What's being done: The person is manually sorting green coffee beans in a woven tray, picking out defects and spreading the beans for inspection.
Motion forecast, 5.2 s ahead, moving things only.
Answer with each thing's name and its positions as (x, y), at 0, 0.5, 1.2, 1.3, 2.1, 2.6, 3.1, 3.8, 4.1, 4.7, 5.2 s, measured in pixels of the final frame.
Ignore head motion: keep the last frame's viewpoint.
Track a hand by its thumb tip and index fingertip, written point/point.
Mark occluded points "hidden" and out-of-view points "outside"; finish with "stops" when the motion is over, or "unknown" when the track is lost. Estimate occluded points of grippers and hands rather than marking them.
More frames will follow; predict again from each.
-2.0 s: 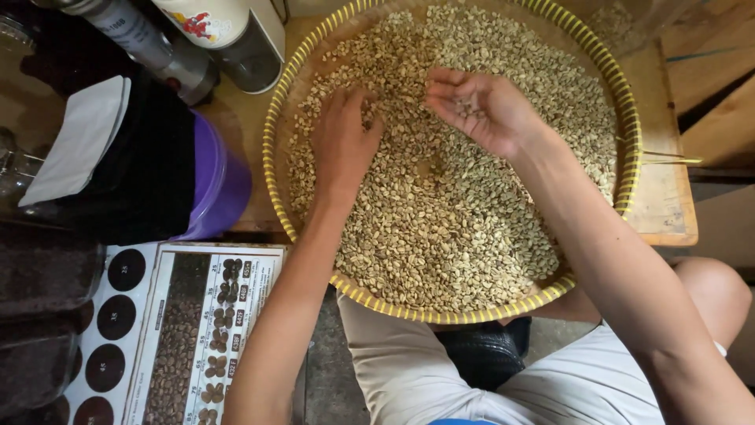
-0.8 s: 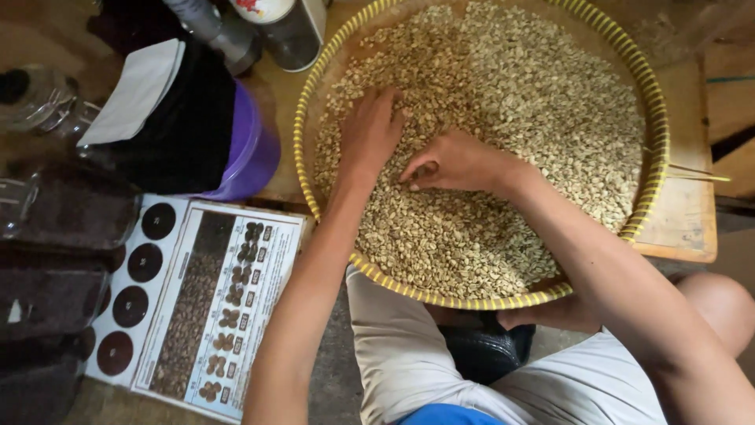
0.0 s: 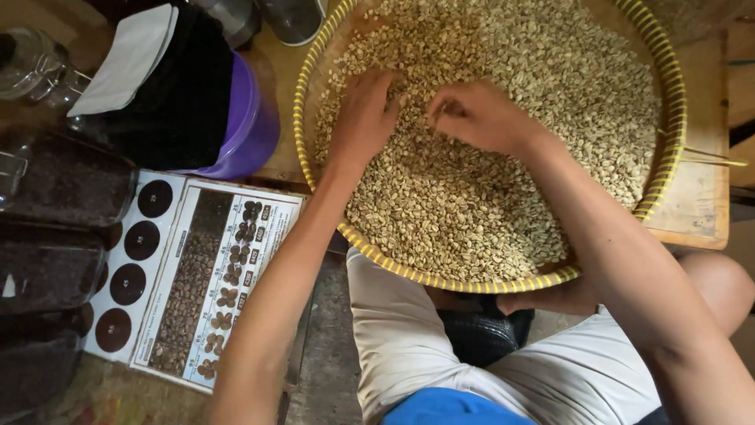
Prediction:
left hand: (397, 101)/(401, 80) (456, 204)/(430, 117) (408, 80)/(409, 52) (413, 91)/(415, 56) (486, 184)/(470, 121) (424, 119)/(447, 83) (417, 82)/(407, 43) (436, 142)/(437, 139) (432, 139)/(435, 136) (435, 132)/(437, 128) (425, 126)/(442, 133)
right hand: (433, 120)/(430, 122) (474, 66)/(470, 64) (482, 55)/(491, 79) (475, 58)/(495, 77) (489, 27)/(476, 50) (485, 33)/(472, 57) (457, 88)/(456, 88) (468, 162)/(468, 158) (459, 160)/(465, 157) (461, 157)/(478, 160) (481, 40)/(499, 60)

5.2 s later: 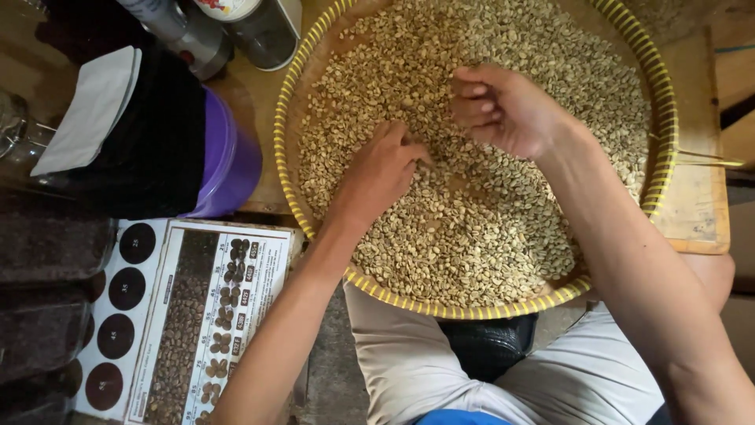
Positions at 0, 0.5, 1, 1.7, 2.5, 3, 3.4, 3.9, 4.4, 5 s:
left hand: (411, 157)/(429, 163) (412, 158)/(420, 174) (384, 140)/(402, 116) (384, 141)/(396, 124) (407, 154)/(406, 143) (395, 149)/(402, 133) (400, 149)/(407, 136) (407, 156)/(416, 144) (410, 156)/(412, 155) (414, 136)/(404, 139)
right hand: (462, 72)/(481, 93) (438, 94)/(445, 119) (447, 114)/(462, 127) (438, 144)/(461, 139) (449, 125)/(449, 122) (454, 126)/(444, 120) (443, 131)/(419, 120) (451, 130)/(440, 133) (451, 124)/(439, 127) (425, 144)/(424, 136)

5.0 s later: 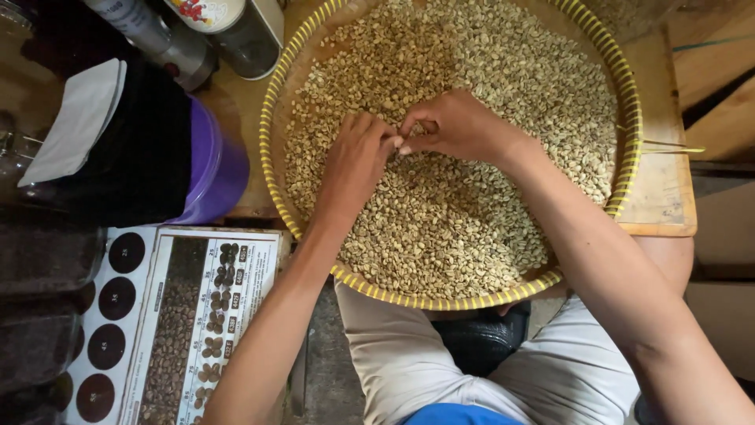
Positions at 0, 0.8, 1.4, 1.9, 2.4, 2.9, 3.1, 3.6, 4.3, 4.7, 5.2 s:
left hand: (398, 138)/(389, 141) (426, 185)/(427, 172) (415, 184)/(432, 174) (433, 192)/(448, 187) (425, 191)/(444, 184) (398, 144)/(404, 134) (397, 139)/(395, 138) (464, 229)/(451, 176) (431, 181)/(431, 174) (416, 175)/(415, 169) (413, 156)/(405, 154)
right hand: (408, 145)/(407, 137) (434, 92)/(456, 125) (441, 93)/(441, 100) (438, 101)/(436, 106) (432, 107)/(437, 113) (428, 115)/(430, 121) (435, 113)/(428, 118) (445, 97)/(435, 100) (443, 118)/(444, 117) (459, 185)/(452, 177) (461, 208)/(451, 206)

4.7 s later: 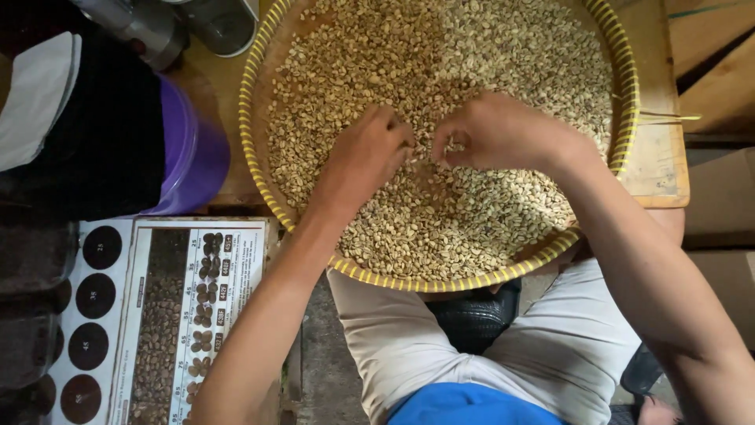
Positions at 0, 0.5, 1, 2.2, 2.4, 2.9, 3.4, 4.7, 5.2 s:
left hand: (403, 150)/(402, 144) (399, 130)/(390, 128) (394, 126)/(386, 127) (358, 97)/(345, 70) (354, 95)/(341, 72) (371, 133)/(367, 78) (362, 119)/(369, 78) (399, 133)/(400, 129) (402, 136)/(400, 127)
right hand: (450, 158)/(441, 151) (452, 182)/(441, 182) (449, 183)/(462, 188) (390, 175)/(398, 165) (395, 138)/(405, 137) (457, 58)/(472, 90) (394, 158)/(417, 155) (437, 156)/(433, 151) (442, 154)/(433, 149)

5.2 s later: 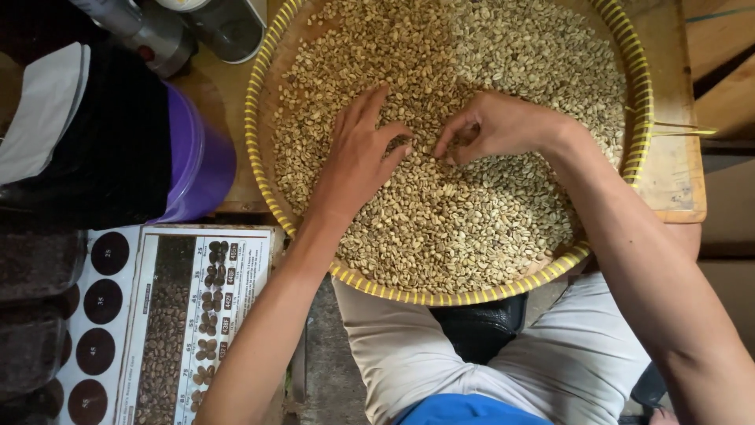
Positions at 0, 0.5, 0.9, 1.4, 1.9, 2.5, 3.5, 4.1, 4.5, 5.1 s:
left hand: (409, 147)/(407, 138) (410, 146)/(408, 137) (453, 204)/(448, 171) (419, 150)/(418, 131) (405, 144)/(405, 142) (396, 141)/(405, 138) stops
right hand: (450, 166)/(441, 161) (447, 166)/(440, 161) (466, 95)/(481, 119) (463, 91)/(476, 109) (451, 148)/(475, 154) (444, 146)/(439, 137) (431, 174)/(426, 165) (443, 133)/(437, 121) (447, 170)/(435, 157) (446, 172)/(437, 161)

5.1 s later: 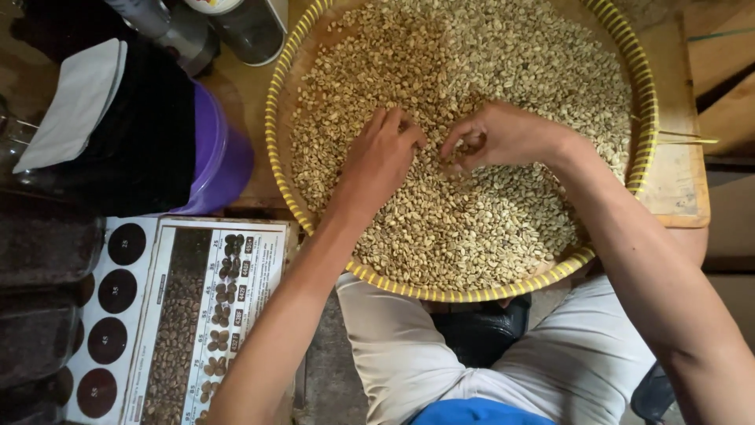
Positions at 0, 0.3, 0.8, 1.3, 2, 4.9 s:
right hand: (457, 174)/(448, 164) (466, 167)/(454, 161) (464, 162)/(449, 151) (456, 158)/(445, 153) (549, 33)/(530, 23) outside

